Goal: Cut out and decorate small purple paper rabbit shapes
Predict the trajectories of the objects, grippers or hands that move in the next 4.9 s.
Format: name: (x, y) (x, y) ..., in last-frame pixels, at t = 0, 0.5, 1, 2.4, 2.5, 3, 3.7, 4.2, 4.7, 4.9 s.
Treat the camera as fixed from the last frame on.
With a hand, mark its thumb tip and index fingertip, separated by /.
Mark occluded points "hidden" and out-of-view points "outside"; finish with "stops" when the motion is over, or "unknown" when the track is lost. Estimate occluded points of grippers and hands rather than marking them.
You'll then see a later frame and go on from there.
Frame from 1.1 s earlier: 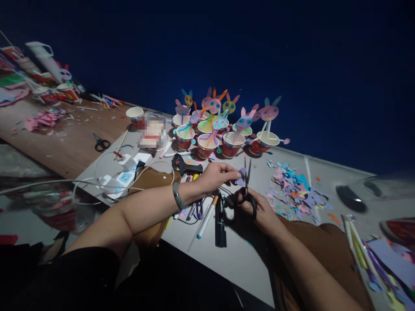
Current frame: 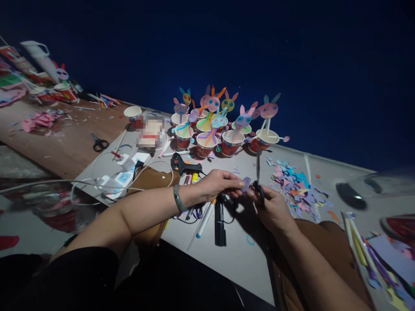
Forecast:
large black-handled scissors: (258, 180) (262, 180) (262, 180) (243, 187) stops
small purple paper cutout: (246, 184) (248, 184) (249, 183) (239, 174) stops
left hand: (249, 184)/(242, 185) (252, 196)/(243, 189) (254, 192)/(243, 191) (240, 172)/(237, 174) stops
right hand: (245, 189)/(247, 194) (246, 187)/(255, 197) (246, 188)/(255, 196) (240, 201)/(241, 203) (240, 201)/(241, 204) (241, 199)/(243, 204) (241, 199)/(244, 205) (240, 198)/(243, 205) (239, 196)/(245, 205) (240, 197)/(247, 205)

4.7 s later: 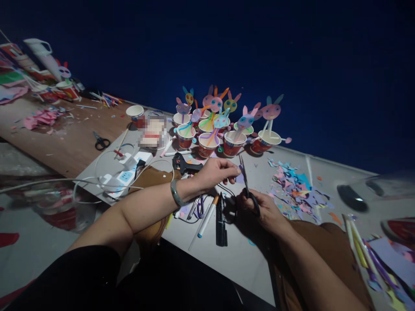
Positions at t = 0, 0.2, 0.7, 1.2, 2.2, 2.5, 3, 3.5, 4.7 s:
large black-handled scissors: (246, 187) (247, 188) (248, 187) (270, 176) (258, 183) (250, 187) (243, 190) stops
small purple paper cutout: (240, 176) (240, 176) (239, 177) (241, 181) (246, 186) (242, 172) (238, 165) stops
left hand: (242, 171)/(238, 175) (245, 171)/(237, 175) (245, 171)/(237, 174) (246, 178)/(239, 180) (252, 190)/(241, 190) (251, 175)/(239, 177) (245, 166)/(236, 170) stops
right hand: (241, 196)/(247, 205) (242, 198)/(249, 205) (242, 197)/(251, 207) (254, 182)/(250, 194) (241, 194)/(248, 198) (243, 201)/(240, 199) (241, 206)/(239, 206) (242, 205)/(240, 206) (239, 198)/(242, 210)

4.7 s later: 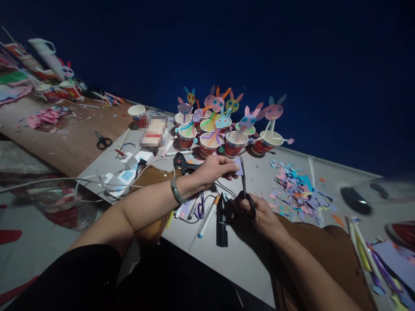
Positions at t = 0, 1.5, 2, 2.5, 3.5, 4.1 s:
large black-handled scissors: (244, 188) (270, 186) (267, 190) (264, 188) (262, 182) (266, 180)
small purple paper cutout: (238, 165) (252, 197) (252, 206) (254, 201) (246, 186) (248, 185)
left hand: (244, 166)/(236, 169) (255, 192)/(263, 196) (257, 209)/(259, 208) (261, 203)/(254, 200) (253, 191)/(240, 191) (253, 187)/(244, 189)
right hand: (241, 198)/(243, 211) (251, 200)/(248, 199) (253, 211)/(252, 210) (251, 204)/(248, 208) (246, 191)/(252, 197) (246, 190)/(253, 197)

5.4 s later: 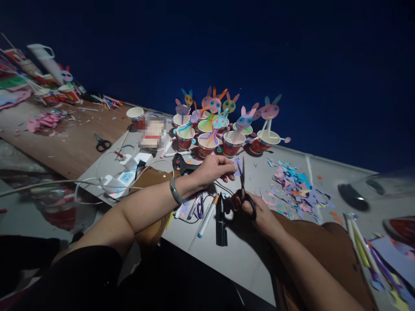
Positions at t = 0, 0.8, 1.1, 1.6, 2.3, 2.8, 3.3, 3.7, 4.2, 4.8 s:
large black-handled scissors: (243, 187) (242, 187) (242, 187) (281, 177) (267, 178) (247, 188) (260, 185) (265, 184) (274, 186) (270, 189)
left hand: (237, 168)/(233, 171) (237, 167)/(233, 170) (236, 167)/(233, 170) (237, 170)/(233, 173) (233, 166)/(229, 167) (230, 164)/(228, 165) (233, 167)/(229, 169) (234, 169)/(230, 170) (236, 173)/(233, 174) (234, 161)/(229, 164)
right hand: (241, 200)/(238, 205) (238, 196)/(240, 209) (238, 196)/(241, 209) (284, 180)/(266, 196) (252, 183)/(254, 192) (249, 193)/(260, 203) (258, 193)/(271, 204) (267, 191)/(280, 198) (279, 193)/(288, 195) (275, 198)/(279, 200)

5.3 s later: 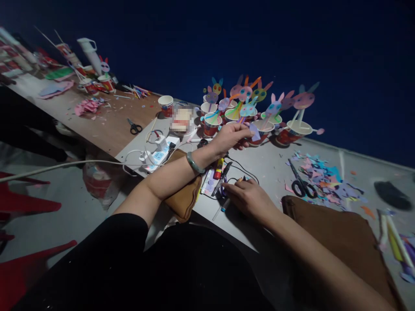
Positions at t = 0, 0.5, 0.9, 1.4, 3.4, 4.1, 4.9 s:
small purple paper cutout: (254, 131) (240, 150) (245, 153) (257, 159) hidden hidden hidden
round purple paper piece: (211, 184) (224, 185) (237, 185) (254, 186) (261, 173) (264, 176) (249, 175)
left hand: (255, 132)/(249, 134) (242, 151)/(236, 153) (245, 157)/(242, 157) (253, 163)/(250, 163) (209, 187)/(209, 186) (207, 185)/(205, 186) (253, 177)/(249, 170)
right hand: (228, 190)/(222, 186) (212, 178)/(216, 180) (214, 177)/(213, 177) (260, 183)/(261, 187) (263, 176)/(265, 173) (265, 179)/(268, 172) (245, 181)/(245, 180)

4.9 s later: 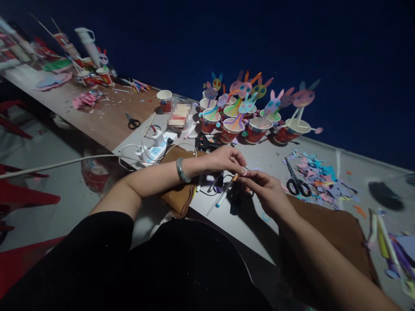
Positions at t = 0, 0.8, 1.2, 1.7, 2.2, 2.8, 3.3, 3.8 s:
round purple paper piece: (244, 172) (258, 174) (258, 174) (258, 174) (258, 174) (261, 172) (269, 161) (269, 161)
left hand: (248, 174)/(244, 166) (251, 163)/(257, 164) (246, 166)/(251, 165) (244, 165)/(250, 165) (243, 165)/(248, 164) (243, 165)/(247, 164) (251, 165)/(253, 169) (249, 178)/(247, 182)
right hand: (239, 177)/(240, 176) (247, 196)/(242, 192) (254, 184)/(251, 182) (236, 203)/(226, 196) (241, 194)/(237, 185) (261, 181)/(256, 176) (279, 186)/(274, 178) (269, 198)/(264, 189)

